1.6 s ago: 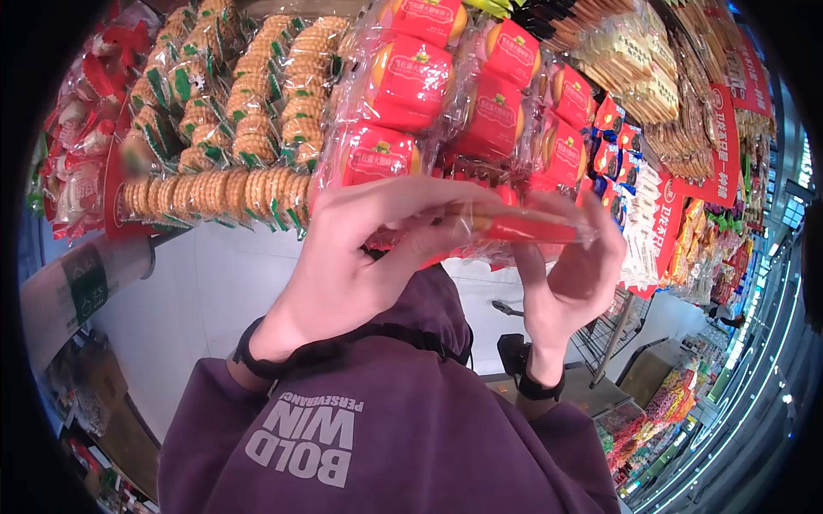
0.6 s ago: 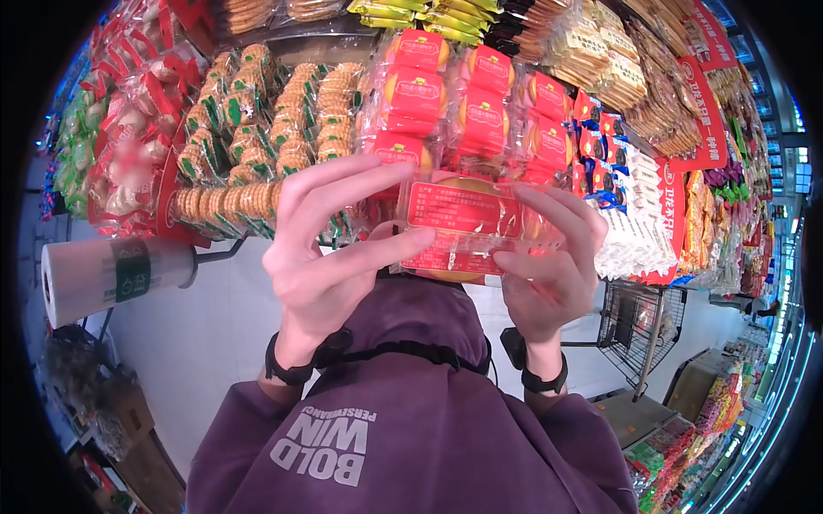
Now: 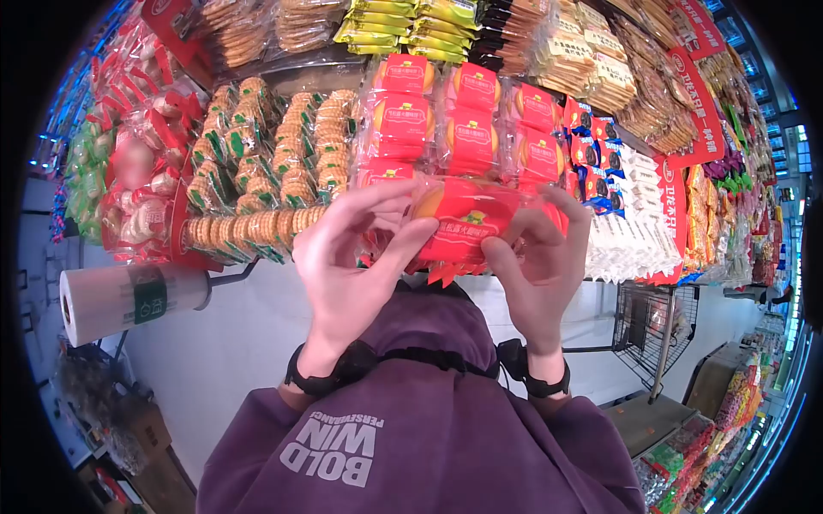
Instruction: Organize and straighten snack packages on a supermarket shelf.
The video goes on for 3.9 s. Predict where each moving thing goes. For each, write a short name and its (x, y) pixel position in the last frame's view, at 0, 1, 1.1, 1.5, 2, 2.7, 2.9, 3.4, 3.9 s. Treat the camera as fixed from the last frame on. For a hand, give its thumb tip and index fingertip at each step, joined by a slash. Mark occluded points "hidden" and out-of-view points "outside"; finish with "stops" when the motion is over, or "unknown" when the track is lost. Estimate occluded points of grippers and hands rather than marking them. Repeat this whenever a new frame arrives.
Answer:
red-labeled clear pastry packet: (468, 222) (444, 220) (449, 220) (433, 242) (443, 226) (417, 220) (409, 217) (391, 176) (391, 178)
left hand: (425, 220)/(406, 176) (420, 238)/(413, 203) (418, 249)/(417, 211) (383, 257)/(428, 233) (428, 243)/(411, 200) (408, 227)/(388, 186) (396, 229)/(378, 186) (384, 196)/(353, 150) (392, 189)/(358, 141)
right hand: (486, 243)/(536, 188) (477, 229)/(513, 179) (471, 237)/(496, 195) (474, 256)/(478, 251) (460, 246)/(495, 194) (429, 271)/(446, 195) (417, 266)/(427, 192) (405, 210)/(403, 158) (390, 218)/(401, 131)

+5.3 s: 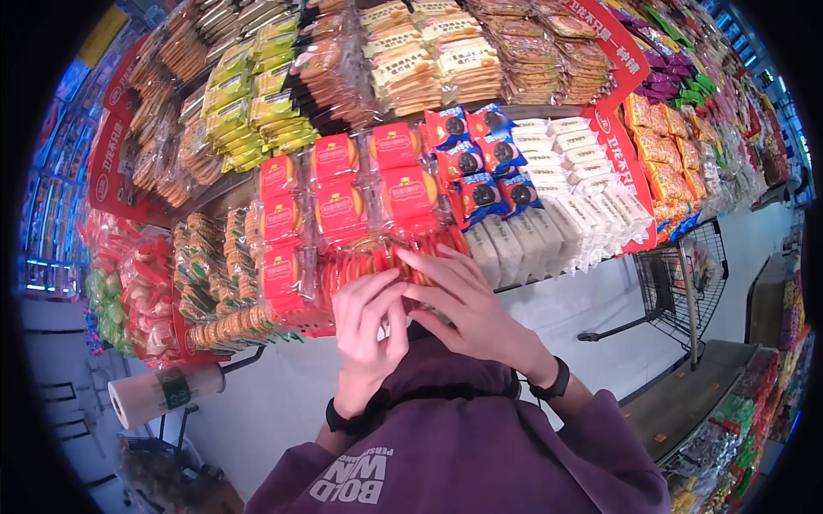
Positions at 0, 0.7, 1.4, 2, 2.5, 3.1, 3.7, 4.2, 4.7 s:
left hand: (395, 296)/(399, 282) (500, 212)/(501, 165) (521, 206)/(525, 176) (594, 246)/(593, 212) (593, 243)/(586, 209) (592, 238)/(600, 218) (611, 255)/(607, 219) (418, 270)/(420, 258) (264, 273)/(254, 265)
right hand: (417, 317)/(409, 292) (596, 279)/(601, 270) (604, 271)/(603, 262) (626, 213)/(634, 192) (619, 216)/(625, 202) (608, 233)/(612, 223) (610, 226)/(611, 224) (598, 190)/(601, 193) (381, 208)/(357, 171)

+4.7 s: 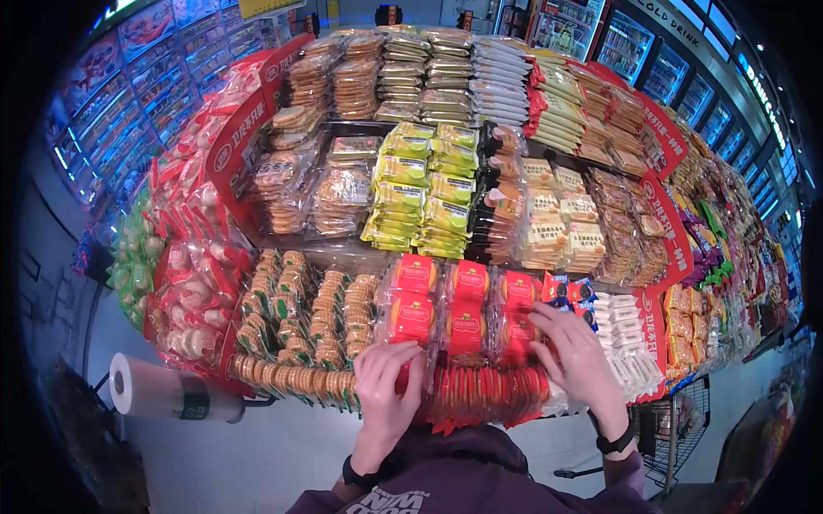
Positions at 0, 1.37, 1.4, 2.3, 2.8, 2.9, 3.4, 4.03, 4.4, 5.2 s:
gold soda cracker packet: (355, 148) (355, 148) (355, 148) (331, 128) (405, 316) (416, 321) (439, 353) (452, 372) (450, 367) (453, 364)
left hand: (414, 360)/(415, 352) (360, 352)/(359, 343) (357, 353)/(356, 344) (339, 362)/(338, 353) (386, 345)/(393, 319) (398, 340)/(405, 317) (417, 364)/(418, 339) (418, 389)/(428, 384) (415, 394)/(428, 387) (407, 355)/(401, 349)
right hand: (538, 346)/(538, 318) (358, 172)/(351, 147) (352, 168)/(349, 144) (353, 135)/(338, 122) (427, 364)/(407, 338) (433, 371)/(422, 344) (455, 372)/(493, 331) (472, 368)/(480, 356) (471, 365)/(475, 347) (482, 350)/(495, 360)

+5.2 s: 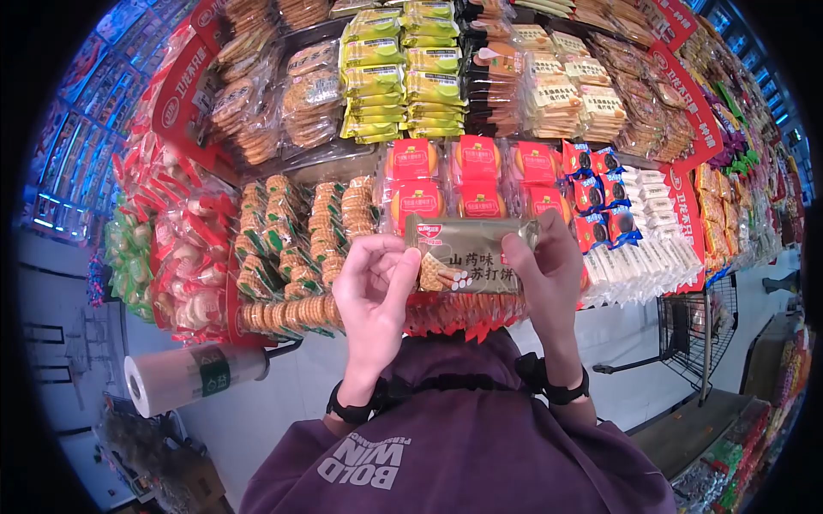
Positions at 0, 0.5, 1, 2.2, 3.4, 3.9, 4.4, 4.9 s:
gold soda cracker packet: (471, 256) (462, 263) (460, 265) (444, 270) (433, 265) (449, 265) (430, 261) (432, 285)
left hand: (411, 254)/(403, 247) (400, 248)/(414, 274) (397, 250)/(406, 279) (420, 291)/(419, 276) (438, 282)/(410, 240) (463, 307)/(422, 238) (457, 308)/(395, 219) (441, 335)/(374, 220)
right hand: (506, 232)/(524, 244) (524, 220)/(513, 238) (525, 217)/(517, 236) (483, 281)/(494, 264) (450, 302)/(466, 242) (442, 317)/(454, 249) (432, 322)/(452, 241) (444, 329)/(490, 239)

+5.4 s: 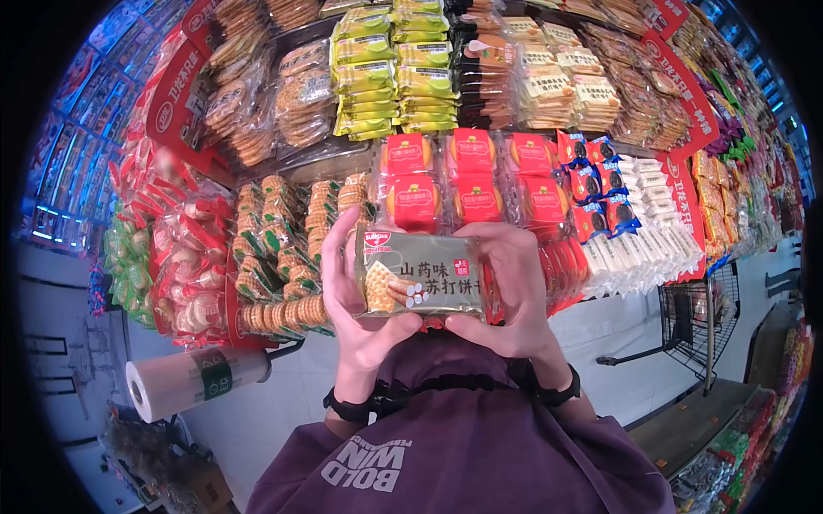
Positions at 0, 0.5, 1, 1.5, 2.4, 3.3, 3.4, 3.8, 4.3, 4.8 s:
gold soda cracker packet: (419, 274) (446, 287) (553, 293) (575, 303) (642, 305) (634, 318) (637, 322) (613, 292) (529, 305) (351, 44)
left hand: (422, 318)/(347, 211) (445, 325)/(372, 228) (565, 337)/(485, 234) (599, 342)/(573, 274) (660, 329)/(636, 240) (630, 326)/(625, 315) (629, 328)/(630, 304) (605, 298)/(585, 250) (522, 325)/(491, 263) (320, 285)/(327, 266)
right hand: (446, 323)/(481, 230) (476, 329)/(511, 223) (570, 336)/(604, 242) (572, 353)/(572, 289) (629, 350)/(647, 284) (636, 319)/(659, 312) (636, 319)/(659, 299) (618, 309)/(646, 269) (534, 336)/(530, 281) (382, 61)/(339, 23)

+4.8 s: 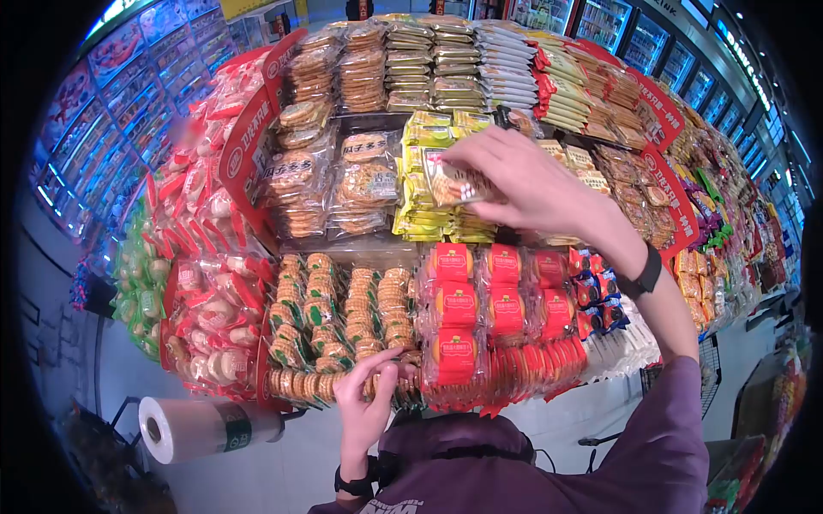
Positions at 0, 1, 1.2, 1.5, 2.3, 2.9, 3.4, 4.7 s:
gold soda cracker packet: (460, 177) (401, 96) (406, 96) (406, 96) hidden hidden hidden hidden
left hand: (391, 367)/(397, 351) (339, 331)/(343, 324) (340, 327)/(343, 320) (342, 305)/(346, 295) (418, 101)/(420, 80) (409, 104)/(413, 100) (418, 101)/(419, 101) (422, 99)/(422, 100)
right hand: (480, 198)/(456, 157) (410, 103)/(407, 86) (425, 87)/(423, 69) (448, 94)/(441, 87) (449, 100)/(443, 91) (449, 96)/(447, 91) (445, 92)/(444, 92) (455, 105)/(445, 89)

